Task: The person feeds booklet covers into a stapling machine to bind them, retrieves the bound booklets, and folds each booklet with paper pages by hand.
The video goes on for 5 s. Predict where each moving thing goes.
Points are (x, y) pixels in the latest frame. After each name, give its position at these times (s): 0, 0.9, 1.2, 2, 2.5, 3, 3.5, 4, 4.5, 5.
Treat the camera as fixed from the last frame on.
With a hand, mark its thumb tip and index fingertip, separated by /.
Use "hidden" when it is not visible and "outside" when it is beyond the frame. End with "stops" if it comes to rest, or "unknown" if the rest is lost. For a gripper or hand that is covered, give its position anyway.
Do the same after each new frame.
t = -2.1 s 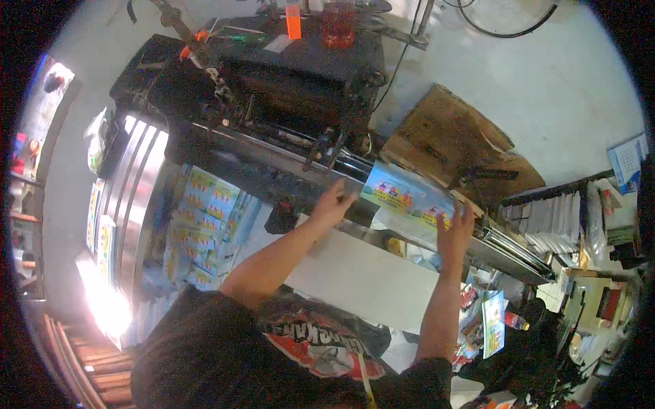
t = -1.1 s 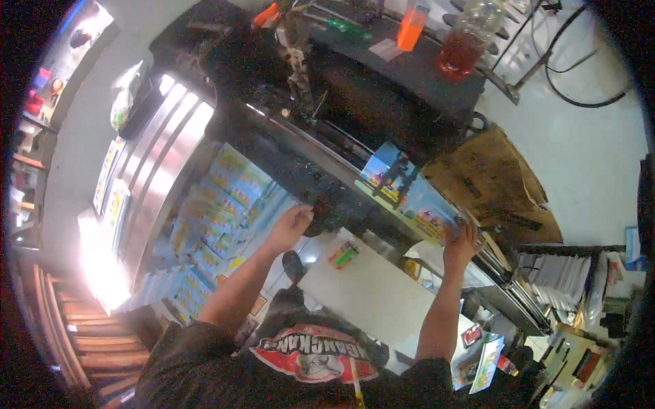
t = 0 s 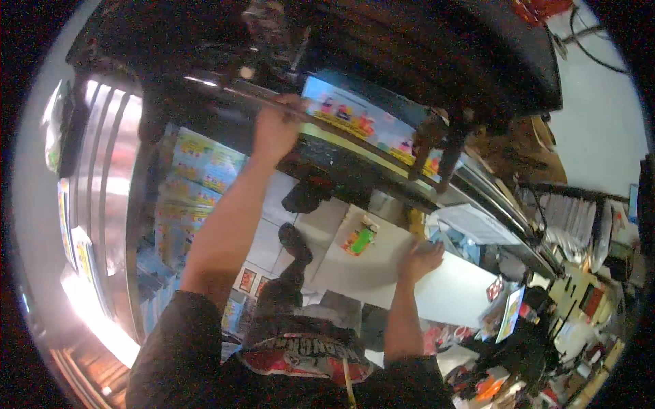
blue and yellow printed booklet: (381, 129) (370, 122) (354, 119) (332, 107) (299, 91) (292, 88) (285, 82) (281, 83) stops
left hand: (303, 108)/(301, 103) (293, 112)/(290, 106) (275, 107)/(266, 107) (260, 92)/(253, 93) (224, 81)/(218, 81) (298, 101)/(263, 81) (290, 96)/(257, 83) (286, 96)/(252, 81) (291, 101)/(257, 84) (301, 107)/(261, 86)
right hand: (416, 240)/(439, 240) (416, 241)/(432, 239) (416, 242)/(431, 237) (424, 241)/(437, 238) (422, 241)/(434, 238) (423, 240)/(434, 237) (424, 242)/(435, 239) (423, 241)/(434, 238) (426, 239)/(438, 239) (430, 240)/(442, 239)

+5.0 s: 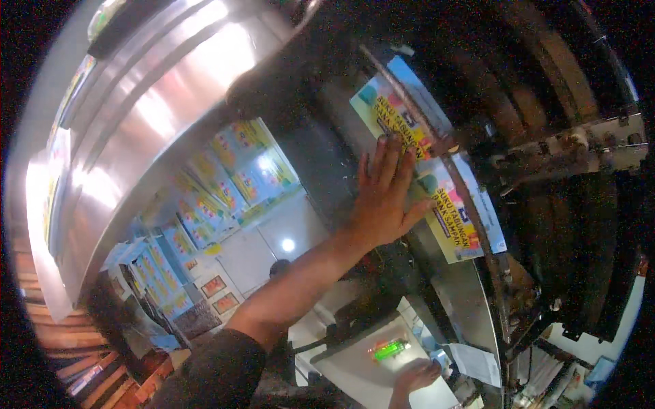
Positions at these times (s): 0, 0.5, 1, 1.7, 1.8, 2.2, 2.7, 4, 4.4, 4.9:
blue and yellow printed booklet: (436, 164) (441, 163) (441, 163) (441, 163) (441, 163) (441, 163) (437, 153) (431, 152) stops
left hand: (427, 203)/(406, 149) (280, 306)/(266, 291) (280, 355)/(270, 348) (276, 346)/(266, 340) (277, 338)/(267, 331) (353, 206)/(327, 165) (437, 167)/(407, 106) (439, 169)/(415, 112) unknown

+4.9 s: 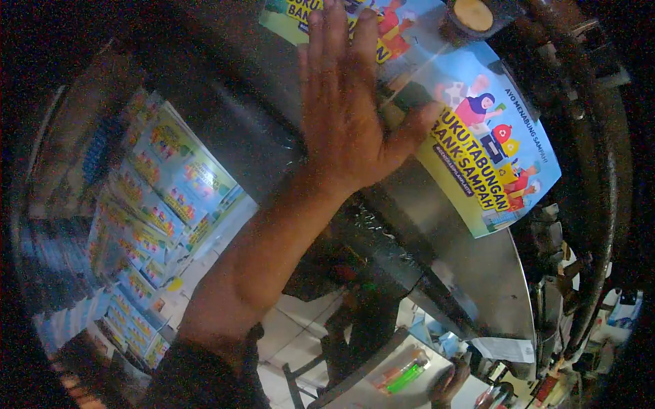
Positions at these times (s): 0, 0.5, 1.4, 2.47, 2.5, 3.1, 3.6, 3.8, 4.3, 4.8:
blue and yellow printed booklet: (418, 76) (412, 91) (369, 95) (333, 61) (336, 73) (401, 83) (420, 86) (412, 75) (420, 80) hidden
left hand: (431, 102)/(377, 9) (394, 109)/(351, 37) (295, 58)/(299, 61) (252, 58)/(268, 41) (274, 68)/(278, 49) (405, 103)/(354, 25) (454, 131)/(394, 27) stops
right hand: (453, 368)/(453, 362) (446, 362)/(460, 352) (428, 218)/(437, 200) (392, 199)/(414, 186) (391, 200)/(409, 190) (441, 357)/(456, 345) (435, 365)/(442, 360) (434, 365)/(436, 359) (442, 363)/(438, 361) (433, 369)/(445, 357)

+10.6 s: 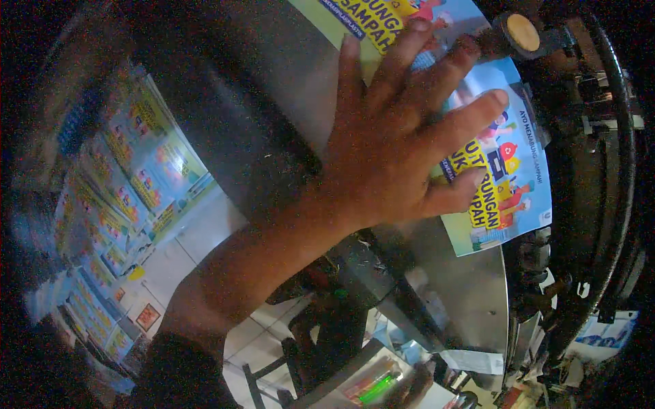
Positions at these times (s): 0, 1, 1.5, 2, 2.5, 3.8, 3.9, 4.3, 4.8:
blue and yellow printed booklet: (446, 92) (455, 94) (455, 95) (457, 93) (461, 99) stops
left hand: (463, 156)/(501, 117) (449, 158)/(490, 125) (453, 170)/(484, 107) (460, 165)/(478, 92) (489, 187)/(489, 93) (473, 191)/(482, 91) (470, 194)/(481, 96) (471, 196)/(484, 99) (472, 198)/(484, 102)
right hand: (406, 379)/(414, 368) (409, 381)/(414, 369) (403, 382)/(419, 367) (406, 381)/(419, 367) (408, 382)/(429, 365) (407, 378)/(418, 366) (406, 379)/(421, 365) (406, 381)/(427, 363) (407, 380)/(421, 367)

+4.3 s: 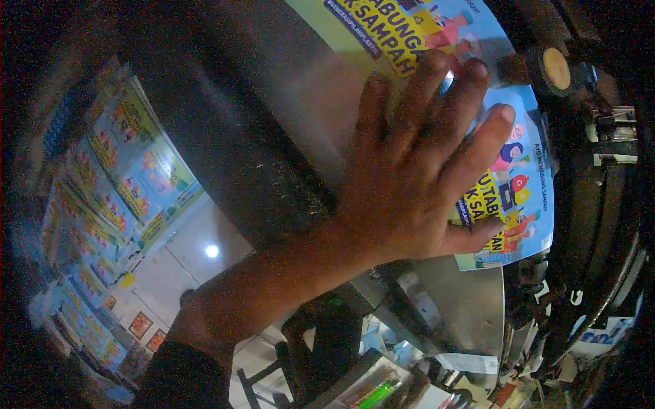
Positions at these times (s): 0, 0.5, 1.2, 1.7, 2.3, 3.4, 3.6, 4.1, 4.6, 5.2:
blue and yellow printed booklet: (473, 115) (473, 115) (471, 113) (470, 114) (449, 119) (337, 61) (313, 30) (126, 201) hidden hidden
left hand: (475, 216)/(499, 121) (476, 219)/(498, 123) (473, 217)/(503, 119) (473, 220)/(498, 120) (468, 219)/(496, 122) (286, 9)/(278, 9) outside (99, 247)/(98, 231) unknown
right hand: (403, 386)/(423, 367) (404, 384)/(417, 371) (400, 384)/(412, 372) (402, 385)/(414, 372) (401, 382)/(408, 375) (385, 371)/(399, 357) (383, 368)/(397, 359) (382, 367)/(397, 353) unknown

